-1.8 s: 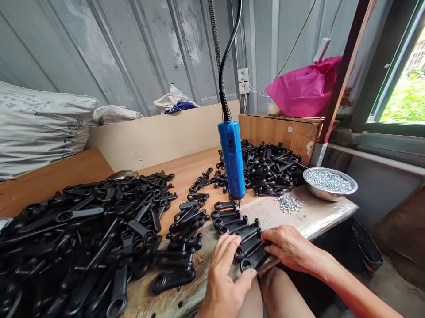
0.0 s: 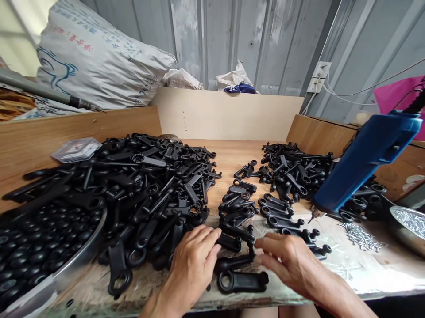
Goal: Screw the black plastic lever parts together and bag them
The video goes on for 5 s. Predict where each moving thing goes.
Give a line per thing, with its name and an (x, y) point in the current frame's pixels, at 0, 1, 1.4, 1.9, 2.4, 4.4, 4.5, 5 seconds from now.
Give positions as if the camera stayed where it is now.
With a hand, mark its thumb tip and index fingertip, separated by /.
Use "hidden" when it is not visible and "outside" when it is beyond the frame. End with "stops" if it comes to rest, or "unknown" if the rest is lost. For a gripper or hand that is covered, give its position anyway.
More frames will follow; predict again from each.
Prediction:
black plastic lever: (234, 262) (234, 262) (241, 262) (245, 264) stops
black plastic lever: (229, 242) (236, 243) (234, 243) (244, 241) (244, 246) stops
left hand: (214, 241)/(223, 231) (221, 241)/(228, 248) (208, 248)/(223, 235) (222, 250)/(231, 226) (231, 214)/(233, 213) (216, 191)/(214, 178) (216, 189)/(214, 177) (225, 195)/(216, 183)
right hand: (256, 253)/(260, 262) (251, 227)/(250, 229) (257, 263)/(256, 264) (262, 262)/(264, 267) (260, 218)/(256, 221) (222, 225)/(229, 219) (226, 210)/(232, 209) (222, 203)/(223, 205)

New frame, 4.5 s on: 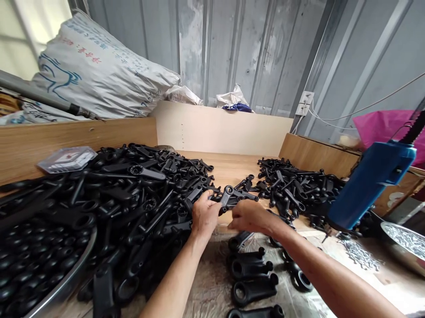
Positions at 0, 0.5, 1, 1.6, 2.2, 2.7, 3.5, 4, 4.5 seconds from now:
black plastic lever: (240, 240) (240, 240) (242, 234) (245, 225) (246, 233) stops
black plastic lever: hidden hidden (234, 205) (234, 205) (234, 208) (238, 220) (234, 220) stops
black plastic lever: hidden hidden hidden hidden hidden hidden (233, 190) (237, 196) (227, 207)
left hand: (219, 204)/(215, 191) (228, 211)/(217, 197) unknown
right hand: (229, 227)/(235, 226) (226, 219)/(227, 222) (254, 204)/(248, 207) (253, 211)/(246, 211) (242, 210)/(244, 210) unknown

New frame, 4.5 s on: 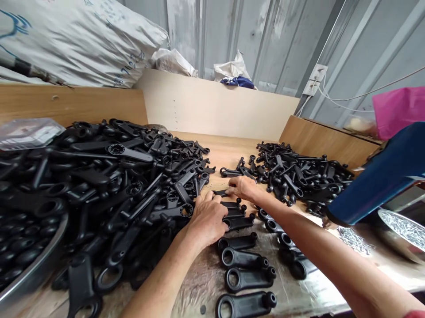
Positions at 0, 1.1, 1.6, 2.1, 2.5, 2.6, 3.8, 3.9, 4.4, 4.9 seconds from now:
black plastic lever: (244, 260) (239, 251) (239, 255) stops
black plastic lever: (238, 242) (241, 231) (230, 229) stops
black plastic lever: (230, 172) (230, 172) (230, 172) (226, 171) (221, 173) (221, 174) (220, 187) stops
left hand: (226, 228)/(223, 228) (229, 233)/(227, 235) (216, 226)/(220, 232) (208, 210)/(215, 216) (197, 192)/(205, 195) (196, 189)/(203, 193) (196, 186)/(199, 189) stops
right hand: (227, 187)/(232, 185) (253, 254)/(260, 253) (261, 255)/(263, 259) (227, 173)/(230, 170) (224, 177)/(225, 172) unknown

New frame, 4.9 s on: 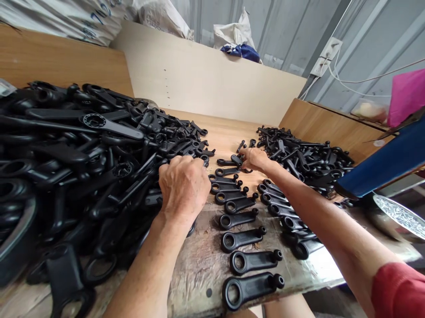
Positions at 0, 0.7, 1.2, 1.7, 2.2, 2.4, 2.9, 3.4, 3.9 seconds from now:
left hand: (198, 167)/(201, 173) (196, 167)/(200, 173) (197, 168)/(200, 173) (197, 167)/(201, 175) (196, 167)/(199, 174) (191, 162)/(195, 169) (199, 163)/(206, 172) (215, 182)/(221, 187) (205, 175)/(208, 181)
right hand: (238, 162)/(240, 158) (228, 152)/(227, 147) (216, 159)/(223, 158) (222, 158)/(223, 153) (232, 162)/(235, 160) (228, 155)/(230, 152) (210, 149)/(213, 148) (208, 120)/(203, 107) (239, 167)/(238, 163)

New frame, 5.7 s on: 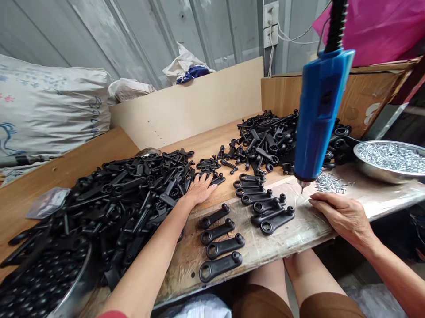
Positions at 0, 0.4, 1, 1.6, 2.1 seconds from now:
black plastic lever: (220, 266) (224, 268) (222, 243) (220, 212) (220, 212)
black plastic lever: (224, 246) (227, 246) (218, 226) (210, 209) hidden
black plastic lever: (217, 232) (221, 232) (215, 216) (209, 201) hidden
black plastic lever: (214, 217) (222, 214) (215, 203) (209, 194) hidden
left hand: (216, 187)/(213, 177) (226, 248)/(214, 207) (220, 219)/(212, 201) (243, 227)/(240, 208) (238, 166)/(235, 164)

